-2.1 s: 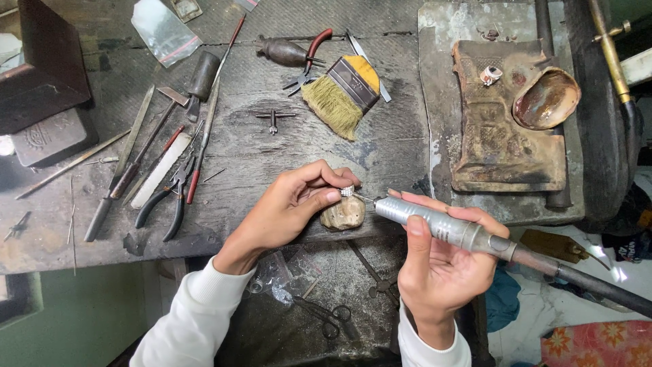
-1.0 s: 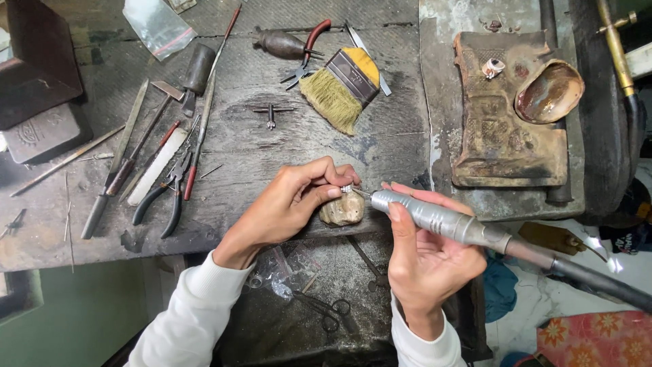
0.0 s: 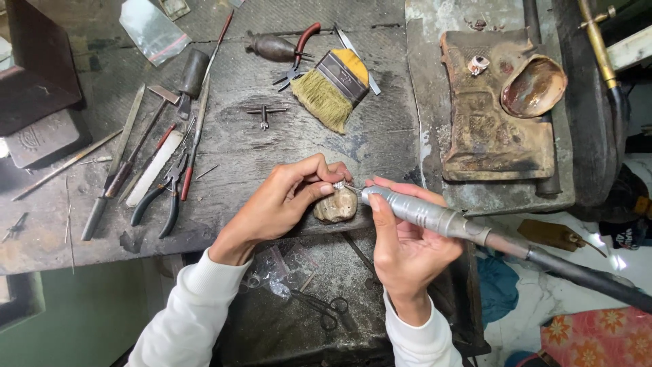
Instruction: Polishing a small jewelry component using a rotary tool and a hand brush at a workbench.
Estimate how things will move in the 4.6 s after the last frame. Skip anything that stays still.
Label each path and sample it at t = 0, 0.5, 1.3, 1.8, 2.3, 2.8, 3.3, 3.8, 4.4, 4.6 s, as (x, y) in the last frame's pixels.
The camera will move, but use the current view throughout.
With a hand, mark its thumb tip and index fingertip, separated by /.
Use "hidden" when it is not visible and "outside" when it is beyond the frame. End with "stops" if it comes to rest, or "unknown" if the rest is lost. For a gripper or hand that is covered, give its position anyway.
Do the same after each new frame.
small silver ring: (338, 186) (340, 183) (332, 174) (322, 166) (327, 173) (320, 189) (293, 203) stops
silver rotary tool handpiece: (422, 213) (463, 229) (452, 224) (448, 223) (449, 223) (449, 228) (448, 238) (444, 239) (434, 237) (418, 246)
flat white stick: (155, 168) (155, 168) (155, 168) (155, 168) (155, 168) (155, 168) (155, 168) (155, 168) (151, 163) (248, 208)
left hand: (332, 186)/(320, 191) (331, 185)/(329, 190) (327, 182)/(329, 162) (309, 164)/(317, 156) (325, 182)/(330, 162) (317, 206)/(313, 171) (303, 262)/(293, 241) (305, 287)/(307, 260) (153, 166)/(136, 164) (246, 222)/(245, 213)
right hand: (375, 195)/(394, 187) (432, 218)/(480, 217) (423, 218)/(480, 207) (423, 218)/(475, 207) (423, 218)/(473, 207) (423, 221)/(475, 212) (424, 231)/(476, 224) (421, 232)/(473, 225) (412, 234)/(462, 224) (396, 247)/(444, 227)

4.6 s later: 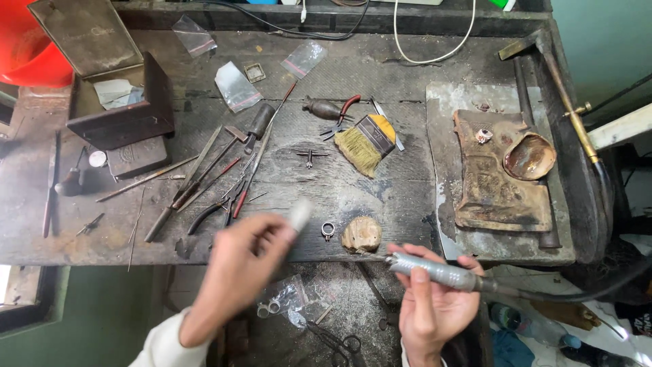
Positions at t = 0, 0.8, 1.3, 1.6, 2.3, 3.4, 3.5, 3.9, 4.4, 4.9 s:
small silver ring: (327, 229) (327, 229) (327, 229) (327, 229) (369, 221) stops
silver rotary tool handpiece: (436, 272) (422, 275) (433, 273) (443, 271) (452, 264) (446, 242) stops
flat white stick: (290, 228) (315, 242) (217, 184) stops
left hand: (292, 237)/(291, 230) (312, 250)/(316, 241) (216, 181)/(206, 166) (298, 231)/(297, 211) (372, 223)/(375, 212) (366, 213)/(358, 216) stops
right hand: (417, 271)/(458, 257) (405, 276)/(443, 262) (417, 272)/(455, 259) (429, 271)/(466, 259) (435, 261)/(468, 252) (429, 235)/(460, 237) (428, 235)/(461, 237) (427, 236)/(458, 238) (425, 235)/(456, 236) (415, 230)/(439, 228)

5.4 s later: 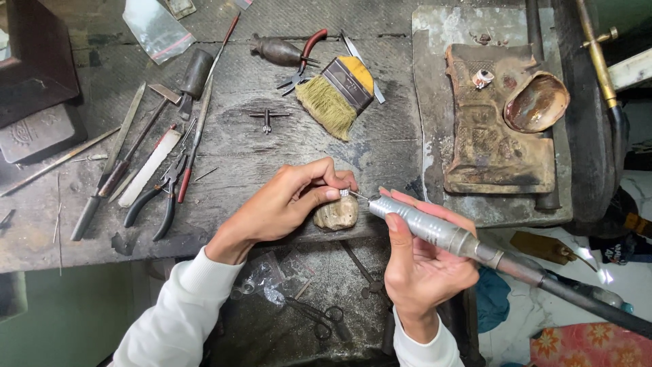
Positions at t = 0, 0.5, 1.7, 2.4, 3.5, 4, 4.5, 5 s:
silver rotary tool handpiece: (428, 227) (428, 225) (451, 225) (428, 230) (424, 230) (423, 229) (426, 228) (444, 236)
right hand: (392, 213)/(420, 208) (390, 209)/(412, 204) (444, 227)/(476, 208) (414, 229)/(443, 224) (393, 219)/(424, 211) (389, 218)/(418, 210) (387, 214)/(419, 206) (414, 223)/(444, 216)

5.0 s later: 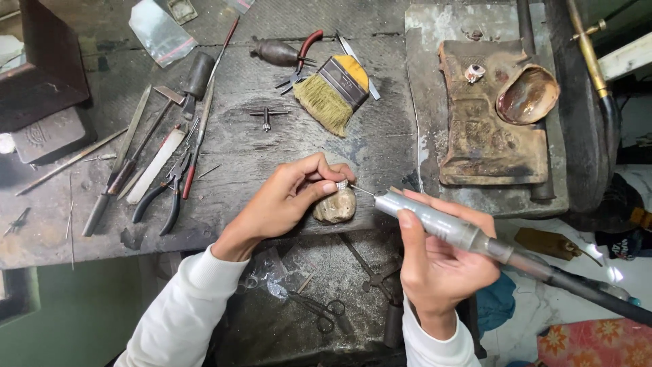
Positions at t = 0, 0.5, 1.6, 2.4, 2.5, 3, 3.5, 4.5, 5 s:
small silver ring: (341, 186) (341, 185) (342, 187) (341, 185) (341, 185) (340, 181) (323, 185) (299, 224) (292, 264)
silver rotary tool handpiece: (434, 222) (423, 219) (422, 213) (437, 223) (452, 227) (485, 221) (504, 197) (491, 151) (491, 151)
yellow hand brush: (332, 94) (332, 94) (332, 94) (332, 94) (332, 94) (332, 94) (332, 94) (332, 94) (325, 77)
left hand: (336, 184)/(325, 190) (335, 185)/(329, 189) (336, 185)/(325, 190) (335, 186)/(328, 190) (336, 186)/(330, 190) (333, 182)/(337, 176) (311, 185)/(323, 175) (306, 227)/(301, 190) (298, 270)/(287, 247)
right hand: (405, 211)/(434, 204) (391, 206)/(419, 202) (383, 201)/(412, 194) (403, 208)/(431, 201) (425, 211)/(456, 208) (462, 210)/(501, 206) (496, 195)/(502, 191) (479, 191)/(545, 150) (312, 103)/(326, 28)

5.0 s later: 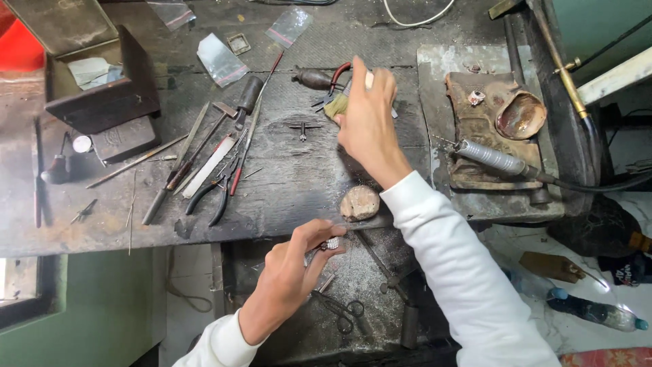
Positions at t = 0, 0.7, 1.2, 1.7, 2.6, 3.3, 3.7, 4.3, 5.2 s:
small silver ring: (331, 244) (326, 258) (317, 252) (309, 271) (320, 269) (318, 270) (317, 268) (316, 265) (298, 260)
yellow hand brush: (354, 97) (382, 251) (369, 261) (366, 233) (394, 231) (414, 231) (430, 193) (399, 239) (323, 179)
left hand: (336, 251)/(328, 228) (332, 267)/(325, 232) (324, 261)/(316, 251) (313, 282)/(310, 280) (321, 280)/(311, 261) (319, 279)/(318, 262) (321, 280)/(317, 261) (323, 276)/(314, 258) (306, 268)/(293, 249)
right hand: (341, 119)/(357, 59) (390, 266)/(408, 246) (377, 272)/(390, 259) (373, 251)/(381, 241) (431, 242)/(389, 237) (435, 243)/(422, 221) (440, 209)/(432, 191) (422, 253)/(396, 239) (332, 195)/(305, 163)

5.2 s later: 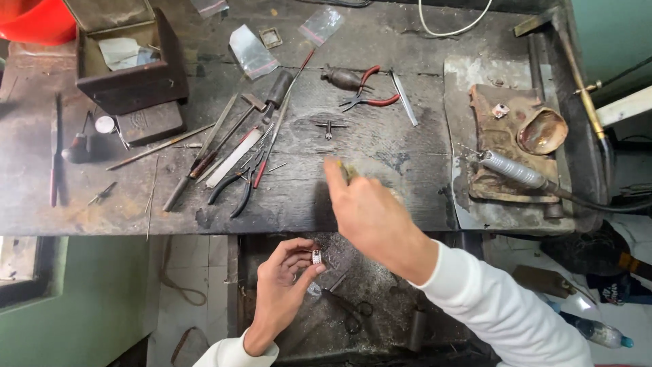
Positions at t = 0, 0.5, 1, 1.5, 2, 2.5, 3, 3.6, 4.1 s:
small silver ring: (317, 257) (315, 257) (317, 257) (318, 257) (320, 258) (340, 253) (353, 236) (342, 231) (330, 238)
yellow hand brush: (349, 178) (344, 220) (340, 214) (341, 238) (362, 252) (382, 246) (395, 232) (403, 215) (349, 135)
left hand: (324, 266)/(312, 246) (322, 267)/(311, 245) (323, 266)/(313, 244) (325, 268)/(313, 244) (327, 268)/(320, 251) (357, 260)/(343, 250) (353, 246)/(348, 218) (335, 235)/(342, 220) (330, 242)/(334, 234)
right hand: (358, 195)/(333, 162) (371, 250)/(330, 214) (361, 230)/(335, 222) (374, 244)/(350, 245) (395, 267)/(355, 251) (402, 266)/(401, 245) (418, 253)/(420, 232) (421, 236)/(428, 213) (350, 129)/(361, 96)

